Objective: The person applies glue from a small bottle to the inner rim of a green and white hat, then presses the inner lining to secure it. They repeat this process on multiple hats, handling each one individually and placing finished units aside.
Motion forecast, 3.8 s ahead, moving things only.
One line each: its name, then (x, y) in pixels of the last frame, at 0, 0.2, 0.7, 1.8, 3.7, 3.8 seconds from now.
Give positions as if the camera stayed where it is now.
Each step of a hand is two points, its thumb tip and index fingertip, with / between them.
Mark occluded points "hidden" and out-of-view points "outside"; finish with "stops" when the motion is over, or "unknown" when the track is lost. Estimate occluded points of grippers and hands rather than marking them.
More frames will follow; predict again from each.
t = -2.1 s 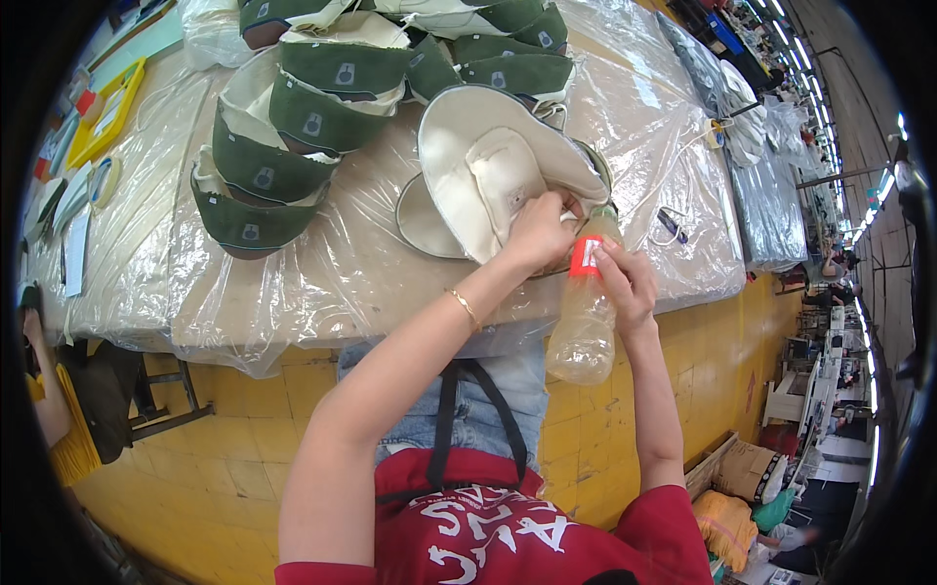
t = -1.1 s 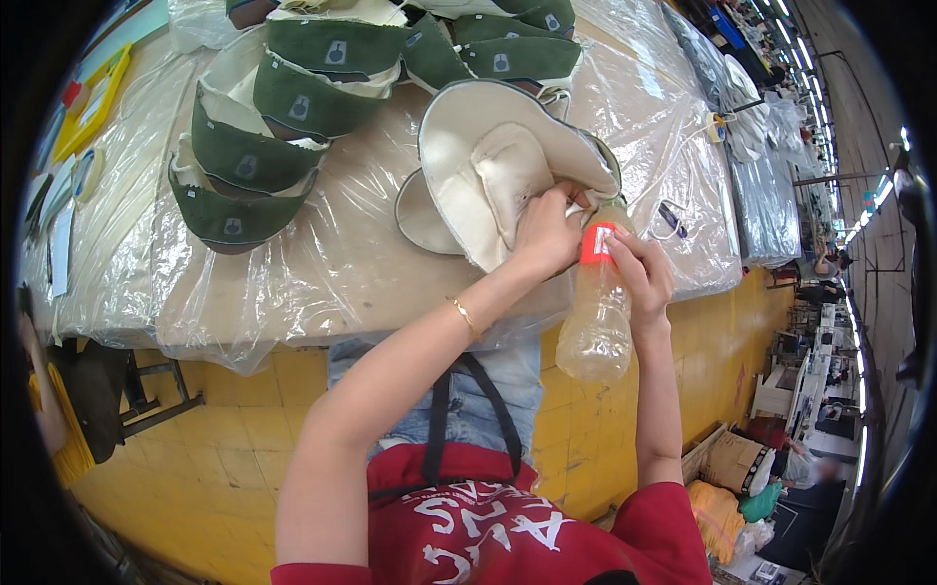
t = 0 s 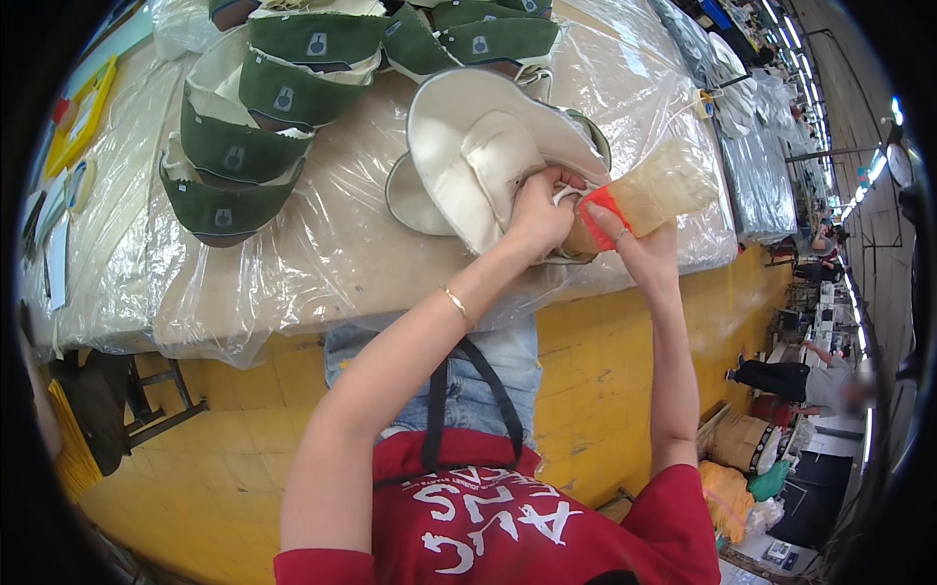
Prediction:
plastic glue bottle with red label: (641, 199) (619, 211) (648, 196) (625, 178) (616, 290) (620, 294)
green and white hat-like fabric piece: (498, 158) (500, 169) (502, 168) (498, 180) (454, 245) (455, 247)
left hand: (573, 196)/(578, 191) (573, 199)/(581, 188) (576, 202)/(583, 195) (576, 211)/(581, 198) (527, 267)/(529, 256) (529, 267)/(530, 257)
right hand: (592, 207)/(606, 192) (599, 228)/(607, 187) (602, 217)/(613, 195) (598, 219)/(603, 186) (561, 280)/(575, 268) (562, 283)/(577, 269)

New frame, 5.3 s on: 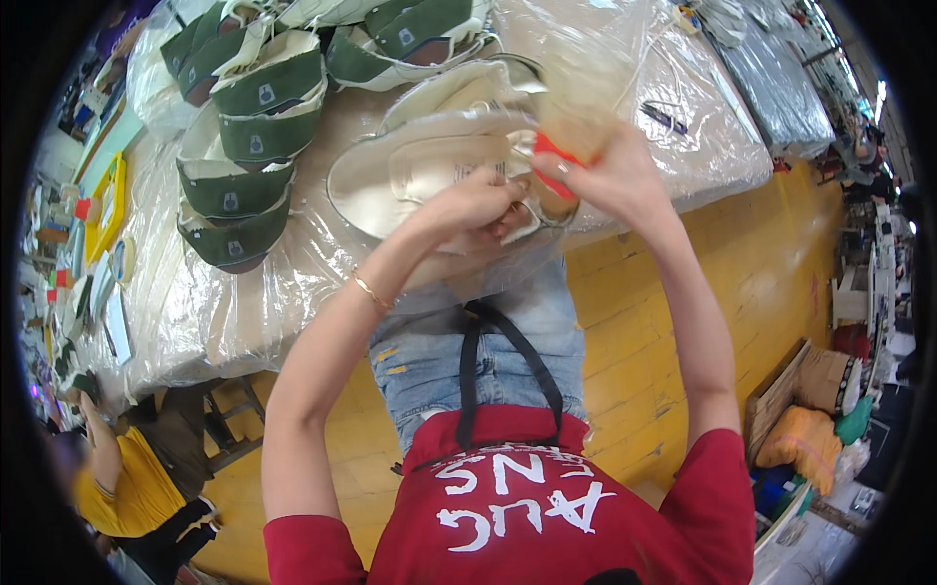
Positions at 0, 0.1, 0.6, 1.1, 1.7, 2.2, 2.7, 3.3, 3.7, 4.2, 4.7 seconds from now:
plastic glue bottle with red label: (574, 124) (531, 104) (509, 95) (603, 179) (637, 217) (683, 160) (660, 152) (653, 147) stops
green and white hat-like fabric piece: (444, 183) (441, 170) (439, 174) (442, 195) (452, 198) (461, 193) (467, 198) (466, 207) (463, 204) (461, 198) (455, 201)
left hand: (523, 188)/(512, 212) (518, 185)/(502, 210) (526, 205)/(500, 223) (520, 223)/(501, 234) (524, 231)/(507, 244) (529, 229)/(511, 244) (540, 239)/(521, 243) (539, 248)/(517, 251) (531, 244)/(517, 247) (526, 249)/(512, 247) (516, 259)/(513, 256)
right hand: (540, 163)/(548, 144) (520, 144)/(537, 128) (502, 136)/(528, 121) (551, 213)/(559, 178) (561, 233)/(584, 180) (703, 124)/(653, 117) (636, 144)/(663, 111) (555, 247)/(566, 269) (544, 254)/(544, 276) (547, 254)/(541, 277) (533, 263)/(530, 277)

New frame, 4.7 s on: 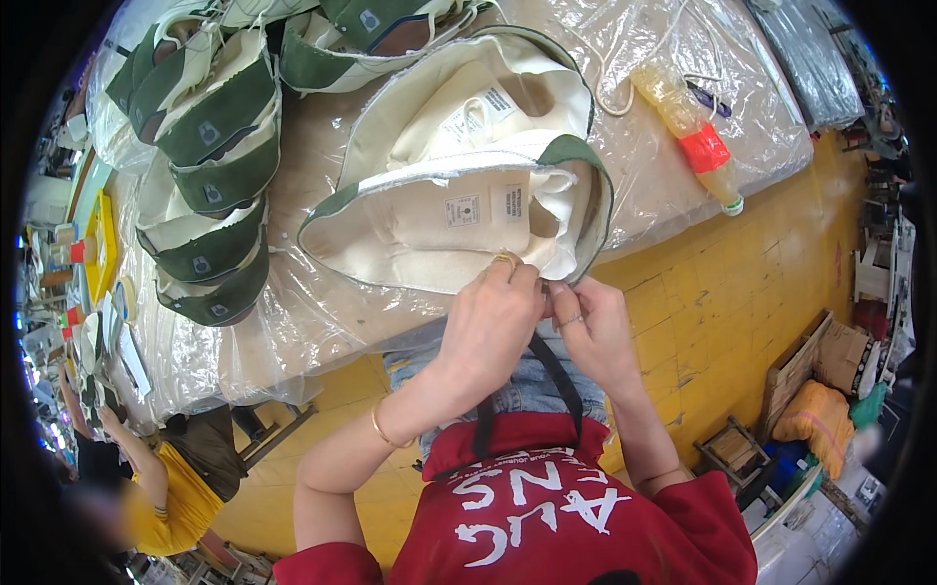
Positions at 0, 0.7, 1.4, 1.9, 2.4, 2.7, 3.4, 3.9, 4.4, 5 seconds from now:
plastic glue bottle with red label: (695, 137) (695, 137) (695, 137) (695, 137) (695, 137) (695, 137) (790, 171) (563, 188) (618, 180) (753, 225)
green and white hat-like fabric piece: (458, 216) (459, 217) (461, 219) (467, 221) (471, 221) (476, 217) (491, 219) (474, 223) (485, 215) (484, 216)
left hand: (533, 286)/(529, 282) (538, 277)/(528, 260) (542, 235)/(546, 226) (545, 232)/(553, 220) (546, 230)/(554, 219) (548, 229)/(554, 217) (563, 229)/(568, 217) (564, 240)/(566, 235) (558, 228)/(570, 213) (552, 221)/(565, 213)
right hand: (553, 287)/(549, 299) (563, 286)/(553, 281) (598, 272)/(598, 266) (591, 271)/(577, 244) (586, 278)/(586, 249) (689, 147)/(735, 90) (755, 217)/(773, 146) (536, 258)/(557, 203) (596, 248)/(616, 183) (783, 227)/(751, 194)

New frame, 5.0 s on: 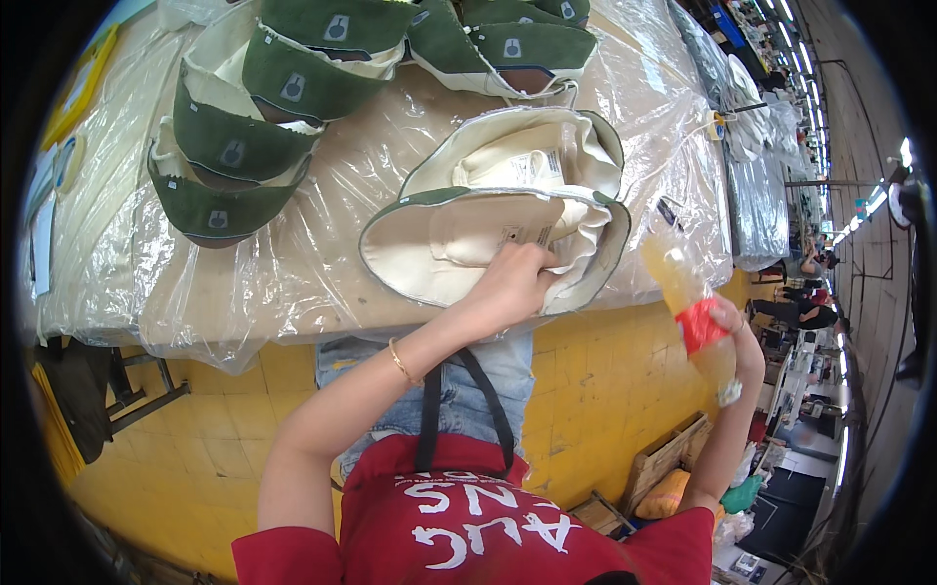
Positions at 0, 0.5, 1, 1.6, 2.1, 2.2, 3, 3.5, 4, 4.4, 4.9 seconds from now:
plastic glue bottle with red label: (693, 310) (655, 351) (678, 261) (677, 267) stops
green and white hat-like fabric piece: (493, 246) (486, 241) (474, 238) (452, 251) (416, 233) (417, 196) (609, 201) (607, 191) stops
green and white hat-like fabric piece: (512, 158) (512, 158) (512, 158) (512, 158) (602, 168) (641, 191) (491, 228) (469, 217) (447, 259) (454, 234) (446, 257)
left hand: (549, 269)/(555, 267) (554, 269)/(545, 274) (547, 297)/(521, 318) (509, 321)/(512, 302) (471, 292)/(479, 303) (474, 256)/(479, 272) (690, 214)/(664, 210) (558, 274)/(525, 272) (537, 277)/(525, 271) (546, 330)/(513, 300) (513, 278)/(503, 275)
right hand: (715, 313)/(691, 291) (720, 399)/(673, 312) (694, 254)/(694, 247) (603, 176)/(632, 129) (659, 191)/(658, 197) (672, 228)/(666, 234) (575, 234)/(569, 230) (602, 271)/(606, 241) (545, 366)/(574, 339) (565, 332)/(556, 313) (563, 356)/(570, 336)

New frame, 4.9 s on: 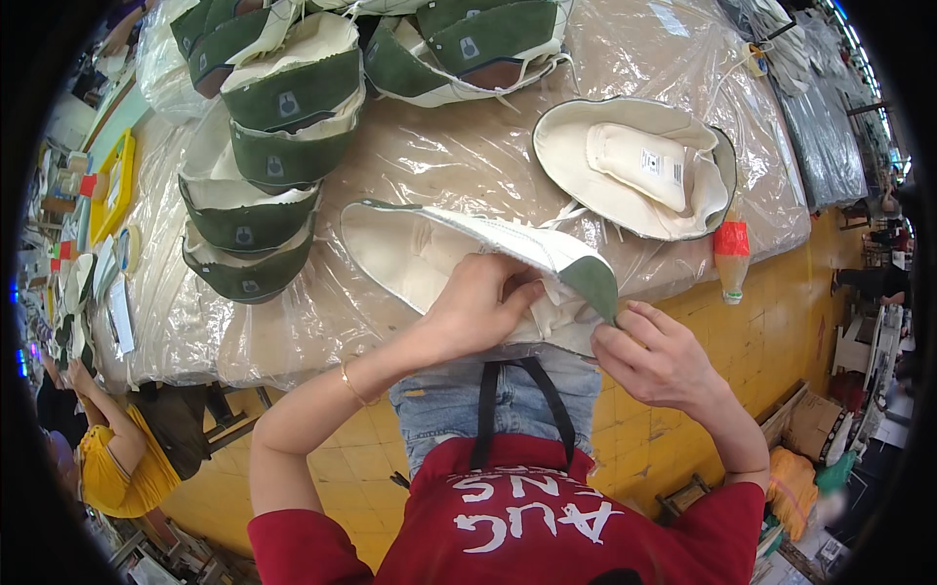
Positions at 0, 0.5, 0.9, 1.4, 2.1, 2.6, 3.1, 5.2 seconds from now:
green and white hat-like fabric piece: (476, 271) (473, 259) (478, 253) (485, 264) (485, 261) (489, 263) (488, 274) (476, 296)
left hand: (539, 284)/(533, 281) (556, 293)/(544, 281) (601, 317)/(566, 265) (593, 250)/(579, 247) (587, 250)/(576, 259) (587, 251)/(572, 264) (591, 251)/(575, 266) (579, 260)/(575, 260)
right hand: (602, 361)/(606, 339) (580, 370)/(587, 334) (573, 389)/(580, 356) (621, 302)/(631, 282) (616, 245)/(619, 212) (611, 239)/(618, 210) (622, 234)/(621, 211) (605, 254)/(606, 235)

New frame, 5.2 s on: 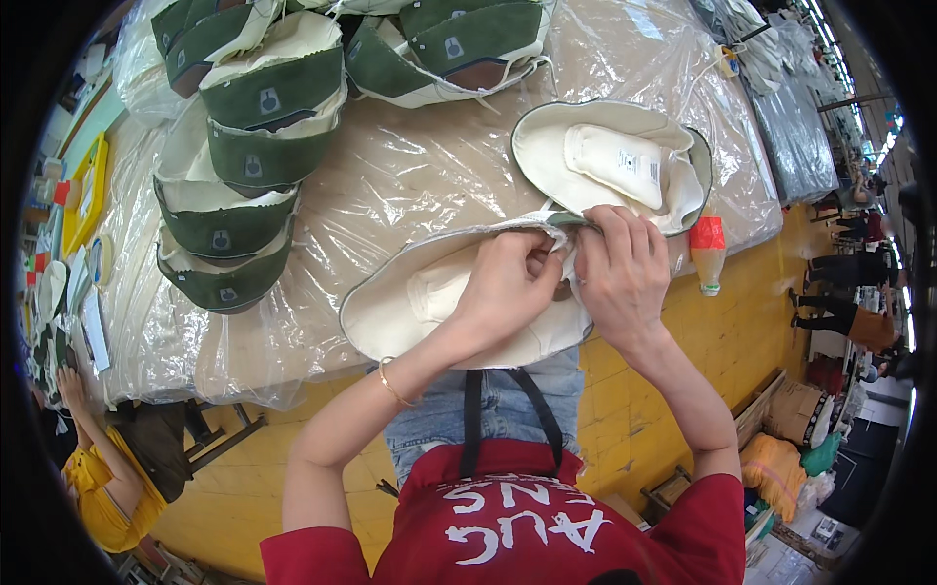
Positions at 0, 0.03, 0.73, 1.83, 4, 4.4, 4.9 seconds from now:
green and white hat-like fabric piece: (466, 290) (466, 283) (466, 281) (471, 282) (485, 244) (484, 243) (477, 258)
left hand: (561, 252)/(556, 253) (560, 250)/(555, 249) (560, 239)/(551, 244) (554, 243)/(539, 251) (593, 254)/(577, 253) (587, 246)/(571, 243) (578, 229)/(567, 224)
right hand: (587, 245)/(588, 227) (588, 245)/(588, 226) (583, 242)/(584, 220) (576, 219)/(580, 208) (604, 245)/(621, 236) (613, 244)/(617, 231) (600, 236)/(603, 233)

